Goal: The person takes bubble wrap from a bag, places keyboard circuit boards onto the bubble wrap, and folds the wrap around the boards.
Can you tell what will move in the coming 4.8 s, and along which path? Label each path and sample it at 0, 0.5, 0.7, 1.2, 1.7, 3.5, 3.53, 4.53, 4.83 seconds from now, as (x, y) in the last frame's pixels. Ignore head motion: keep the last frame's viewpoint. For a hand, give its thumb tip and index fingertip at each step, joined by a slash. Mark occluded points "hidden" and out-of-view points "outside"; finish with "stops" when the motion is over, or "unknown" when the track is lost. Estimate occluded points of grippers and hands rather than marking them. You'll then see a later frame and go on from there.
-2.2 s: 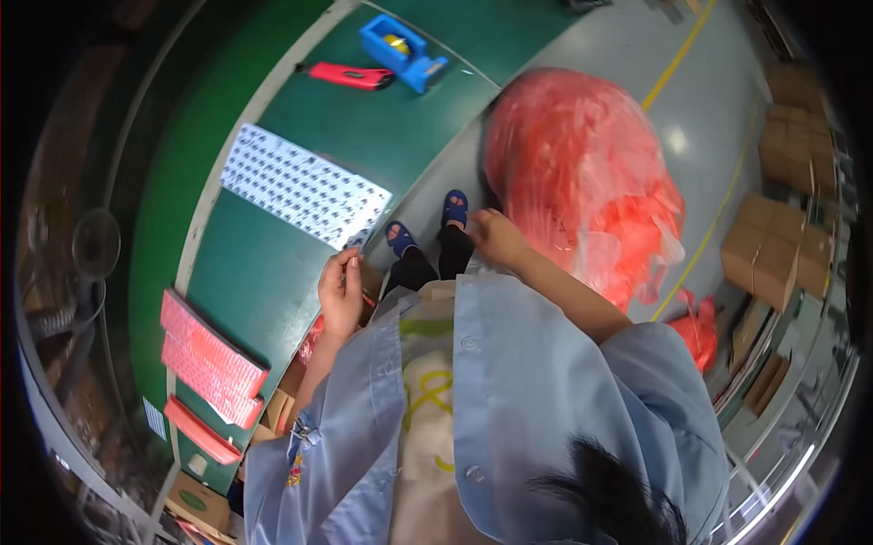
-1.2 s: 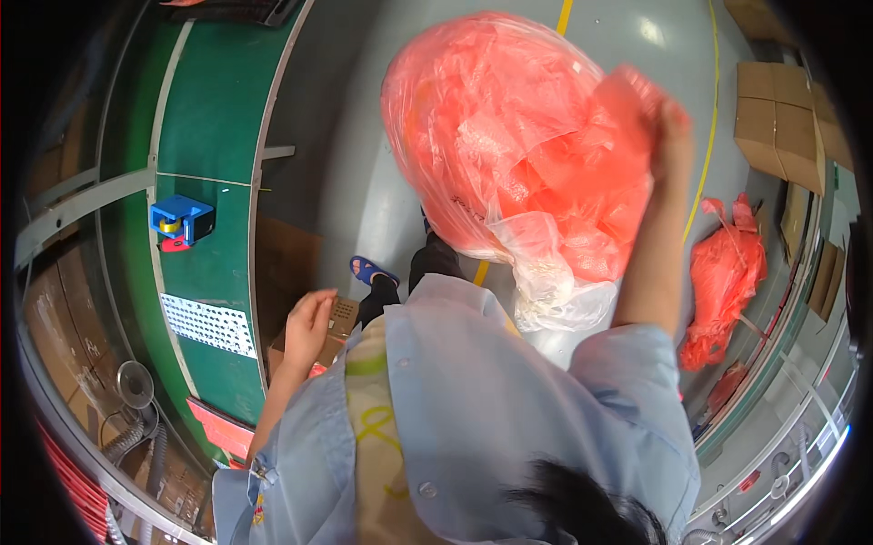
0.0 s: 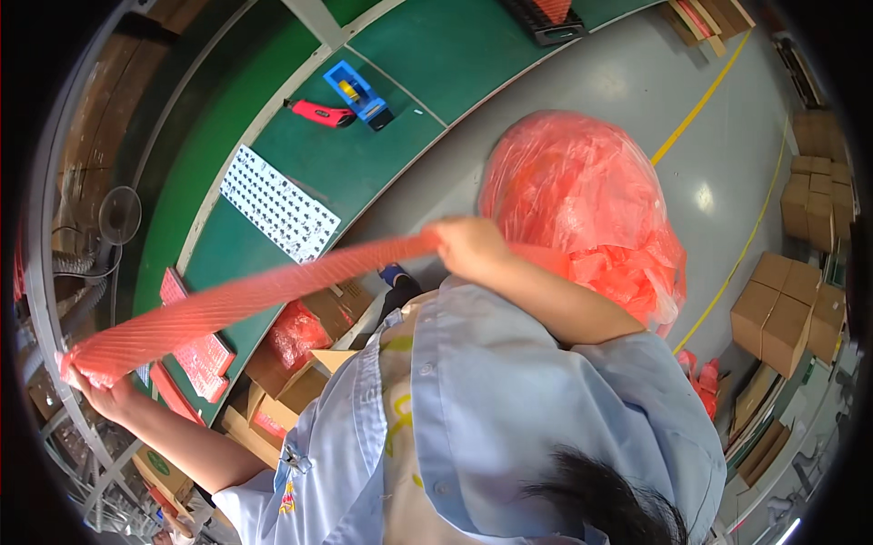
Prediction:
pink bubble wrap strip: (273, 289) (187, 188) (189, 239) (179, 266) (178, 223) (288, 225) (289, 223) (275, 220) (266, 233)
white keyboard circuit board: (277, 204) (277, 204) (277, 204) (277, 204) (277, 204) (277, 204) (277, 204) (249, 218) (236, 162)
left hand: (76, 376)/(71, 351) (97, 297)/(95, 286) (97, 321)/(91, 317) (143, 267)/(117, 251) (175, 249)/(174, 233) (279, 254)/(265, 247) (279, 254)/(266, 248) (290, 246)/(268, 244) (236, 237)/(230, 229)

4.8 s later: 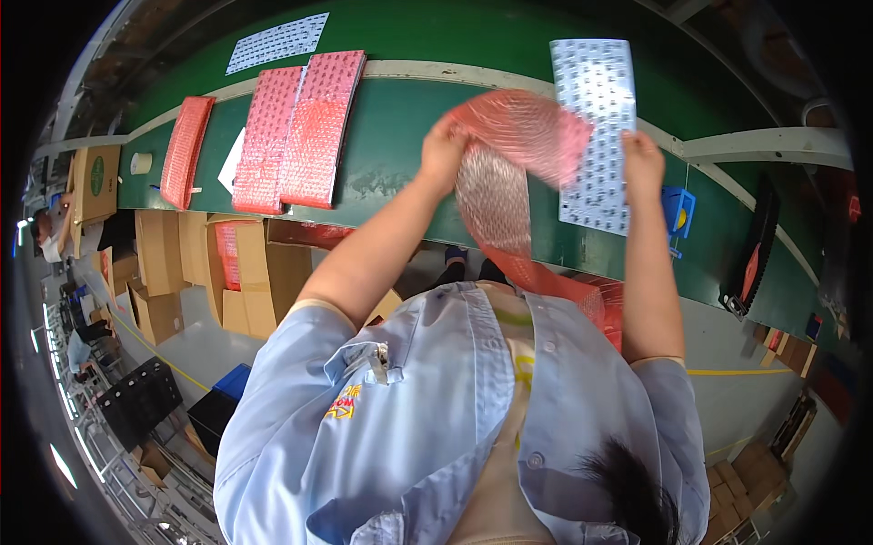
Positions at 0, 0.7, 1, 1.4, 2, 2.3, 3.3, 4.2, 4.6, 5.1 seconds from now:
pink bubble wrap strip: (498, 170) (487, 165) (545, 264) (549, 256) (539, 256) (553, 252) (505, 181) (539, 230) (562, 340) (642, 484)
white keyboard circuit board: (596, 134) (541, 186) (535, 155) (511, 149) (508, 135) (504, 128) outside (377, 15) (394, 20) (505, 43)
left hand: (473, 135)/(470, 118) (487, 76)/(492, 74) (496, 109)/(503, 108) (478, 85)/(486, 94) (478, 74)/(480, 71) (481, 70)/(479, 58) outside outside outside outside
right hand: (619, 135)/(614, 134) (567, 178)/(560, 183) (559, 139)/(552, 145) (539, 136)/(533, 141) (541, 122)/(533, 127) (538, 120)/(531, 125) (553, 333)/(554, 324) (525, 373)/(527, 365) (595, 510)/(590, 502) outside/(719, 535)

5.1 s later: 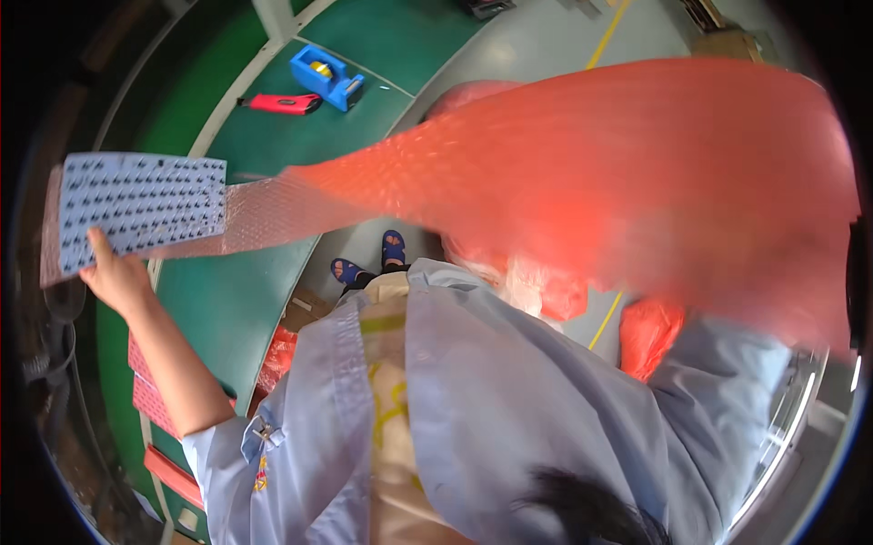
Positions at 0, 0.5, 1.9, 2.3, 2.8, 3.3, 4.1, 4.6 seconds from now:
pink bubble wrap strip: (464, 170) (281, 224) (254, 225) (262, 191) (272, 180) (282, 171) (318, 227) (214, 106)
white keyboard circuit board: (139, 204) (135, 221) (217, 167) (264, 186) (264, 165) (262, 168) (263, 171) (257, 198)
white keyboard circuit board: (106, 291) (106, 291) (106, 291) (106, 291) (106, 291) (106, 291) (106, 291) (143, 109)
left hand: (100, 225)/(99, 221) (78, 256)/(62, 249) (198, 199)/(190, 179) (275, 227)/(286, 205) (253, 212)/(274, 197) (296, 221)/(300, 218) (280, 232)/(297, 235) (263, 267)/(276, 271)
right hand: (711, 79)/(697, 82) (384, 190)/(380, 170) (249, 177)/(249, 191) (272, 171)/(267, 175) (272, 158)/(267, 156) (277, 189)/(256, 159) (226, 103)/(236, 74) (250, 62)/(274, 25)

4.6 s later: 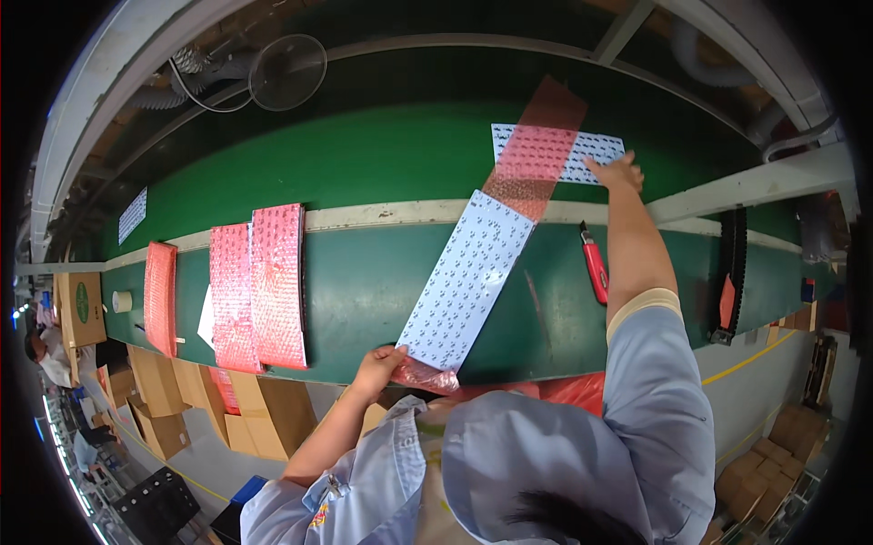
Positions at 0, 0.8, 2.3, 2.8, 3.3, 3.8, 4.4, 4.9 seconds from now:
pink bubble wrap strip: (532, 163) (526, 158) (449, 323) (421, 372) (421, 372) (419, 370) (426, 376) (424, 379)
white keyboard circuit board: (464, 279) (460, 275) (432, 284) (432, 284) (432, 284) (432, 284) hidden hidden
white keyboard circuit board: (559, 153) (586, 121) (476, 291) (446, 334) (452, 311) (444, 310) (440, 310) (430, 316)
left hand: (407, 345)/(411, 358) (401, 338)/(406, 350) (389, 366)/(394, 360) (387, 377)/(398, 363) (403, 381)/(400, 364) stops
right hand: (586, 161)/(631, 157) (623, 128)/(619, 126) (611, 223)/(602, 214) (527, 218)/(526, 222) (510, 218)/(528, 209) (516, 195)/(525, 200) (496, 204)/(508, 203) (482, 207)/(489, 201)

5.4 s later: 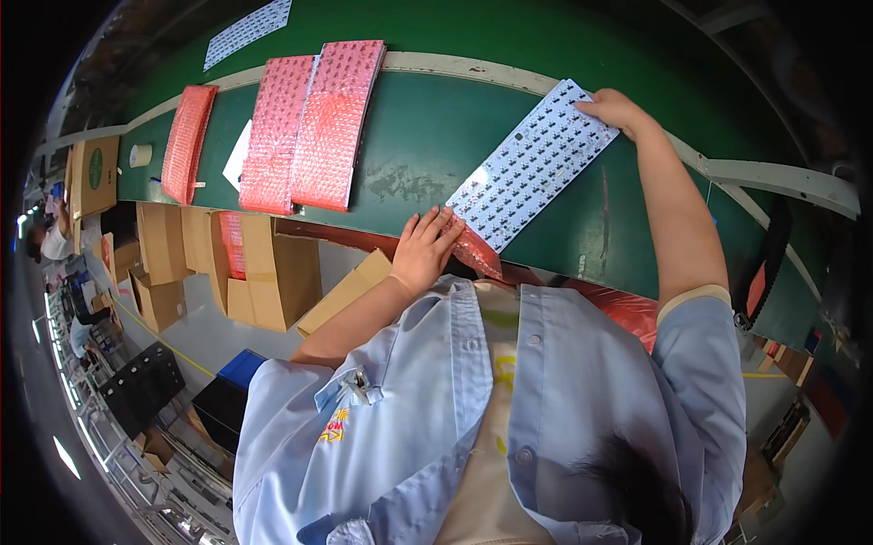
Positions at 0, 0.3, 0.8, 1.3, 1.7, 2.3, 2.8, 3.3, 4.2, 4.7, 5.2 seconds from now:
pink bubble wrap strip: (476, 249) (475, 250) (520, 218) (511, 202) (540, 183) (539, 160) (534, 164) (532, 144) (531, 152) (532, 145) (505, 214)
white keyboard circuit board: hidden hidden hidden hidden (510, 61) (533, 140) (528, 142) (522, 121) (504, 131) stops
white keyboard circuit board: (535, 165) (543, 157) (582, 77) (599, 58) (534, 63) hidden hidden hidden hidden hidden hidden
white keyboard circuit board: (247, 33) (247, 33) (247, 33) (247, 33) (247, 33) (247, 33) (247, 33) (247, 33) (305, 2) (270, 3) (442, 94)
left hand: (452, 244)/(461, 223) (452, 243)/(461, 222) (499, 198)/(502, 197) (502, 187)/(505, 186) (520, 193)/(523, 189) (510, 226)/(515, 231) (501, 245)/(507, 245) (483, 225)/(483, 230) (482, 229)/(481, 234) (480, 227)/(479, 232) (480, 223)/(478, 227)
right hand: (576, 106)/(583, 102) (588, 108)/(577, 99) (638, 16)/outside (661, 7)/outside (608, 83)/(585, 58) (530, 219)/(526, 188) (524, 229)/(526, 200) (522, 192)/(526, 175) (423, 15)/outside outside (570, 160)/(565, 153)

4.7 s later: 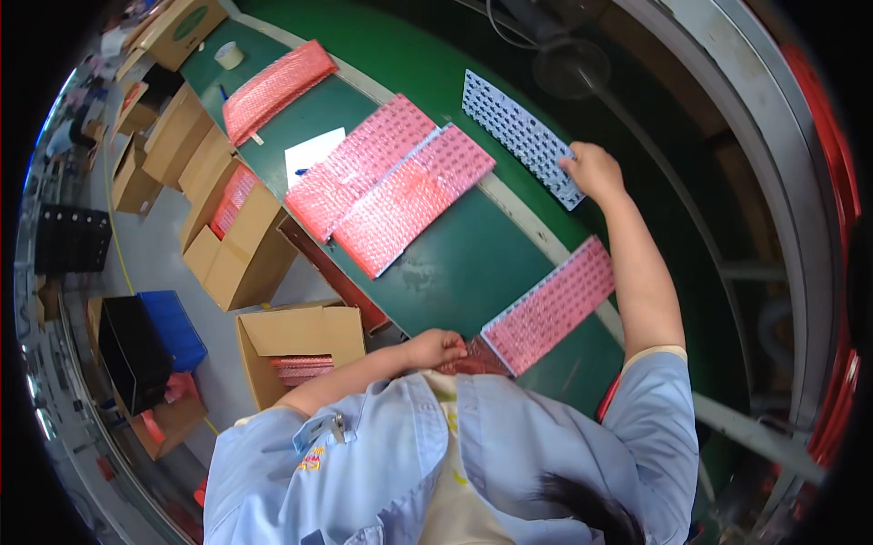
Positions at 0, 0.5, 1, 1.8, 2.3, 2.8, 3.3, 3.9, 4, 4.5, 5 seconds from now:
pink bubble wrap strip: (542, 313) (489, 353) (481, 362) (479, 363) (478, 362) (489, 361) (514, 333) (521, 312) (517, 313) (518, 308) (520, 306)
white keyboard circuit board: (522, 136) (581, 342) (560, 340) (578, 330) (578, 319) (617, 345) (636, 299) hidden hidden hidden hidden
right hand: (565, 164)/(575, 166) (563, 340)/(561, 331) (534, 337)/(530, 353) (608, 273)/(631, 272) (590, 268)/(617, 250) (624, 271)/(623, 254) (689, 263)/(699, 252) (500, 350)/(503, 343) (490, 354)/(497, 341) (481, 358)/(492, 330) (479, 357)/(490, 334)

